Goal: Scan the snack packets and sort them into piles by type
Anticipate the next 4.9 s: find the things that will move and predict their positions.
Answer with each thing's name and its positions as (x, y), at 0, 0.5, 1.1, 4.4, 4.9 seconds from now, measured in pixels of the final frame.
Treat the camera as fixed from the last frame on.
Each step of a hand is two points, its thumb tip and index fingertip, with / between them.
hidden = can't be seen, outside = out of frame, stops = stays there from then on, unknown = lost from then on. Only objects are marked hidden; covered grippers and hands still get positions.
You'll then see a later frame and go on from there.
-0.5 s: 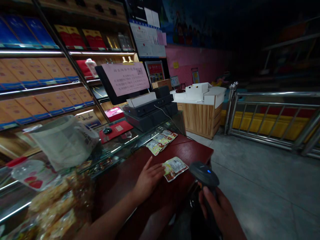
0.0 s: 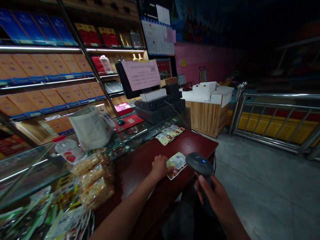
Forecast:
black handheld barcode scanner: (200, 165) (185, 181) (152, 208) hidden (188, 168)
light green snack packet: (176, 165) (150, 184) (130, 192) hidden (69, 231)
light green snack packet: (163, 139) (163, 139) (163, 139) (161, 136) (161, 174)
left hand: (172, 168)/(168, 162) (146, 195)/(144, 192) (126, 210)/(129, 207) (170, 132)/(170, 134) (153, 183)/(148, 189)
right hand: (199, 176)/(195, 178) (183, 198)/(186, 207) (152, 231)/outside unknown

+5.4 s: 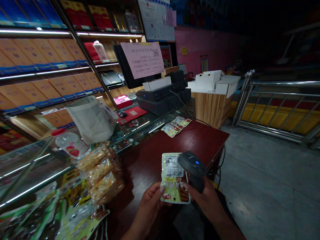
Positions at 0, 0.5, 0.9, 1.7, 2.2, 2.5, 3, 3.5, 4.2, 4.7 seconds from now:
black handheld barcode scanner: (193, 166) (194, 167) (187, 176) (194, 183) (201, 175) (203, 174) (209, 163) (205, 163) (200, 163) (189, 171)
light green snack packet: (174, 178) (165, 171) (164, 170) (159, 169) (65, 233) (77, 231) (73, 228) stops
light green snack packet: (170, 130) (170, 130) (170, 130) (170, 130) (170, 130) (170, 130) (170, 130) (169, 129) (169, 162) (162, 173)
left hand: (167, 188)/(169, 187) (161, 184)/(163, 181) (160, 184)/(163, 181) (151, 189)/(156, 185) outside outside (167, 154)/(164, 148) (170, 133)/(165, 134) (165, 169)/(162, 173) (160, 182)/(157, 188)
right hand: (185, 182)/(188, 176) (192, 180)/(190, 190) (189, 190)/(187, 206) (195, 202)/(194, 217) (203, 192)/(200, 202) (206, 191)/(202, 202) (212, 174)/(206, 183) unknown

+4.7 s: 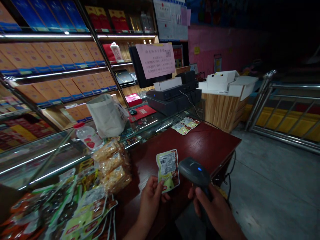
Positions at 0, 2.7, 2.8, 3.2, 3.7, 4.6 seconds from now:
black handheld barcode scanner: (195, 173) (210, 168) (213, 168) (216, 168) (219, 168) (212, 171)
light green snack packet: (168, 171) (85, 205) stops
light green snack packet: (181, 128) (181, 128) (181, 128) (181, 125) (179, 140) (176, 164)
left hand: (166, 180)/(163, 185) (153, 172)/(152, 167) (164, 164)/(164, 160) (186, 134)/(182, 129) (175, 149)/(177, 151) (175, 168)/(169, 163)
right hand: (196, 186)/(191, 197) (213, 180)/(206, 193) (215, 179)/(208, 190) unknown

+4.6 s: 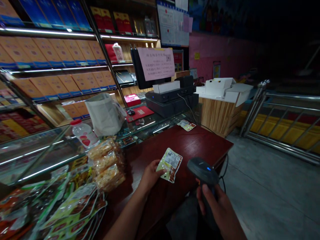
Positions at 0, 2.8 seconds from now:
light green snack packet: (170, 165) (74, 203)
left hand: (168, 169)/(163, 164) (59, 199)/(42, 200)
right hand: (202, 184)/(197, 190) (207, 186)/(202, 198)

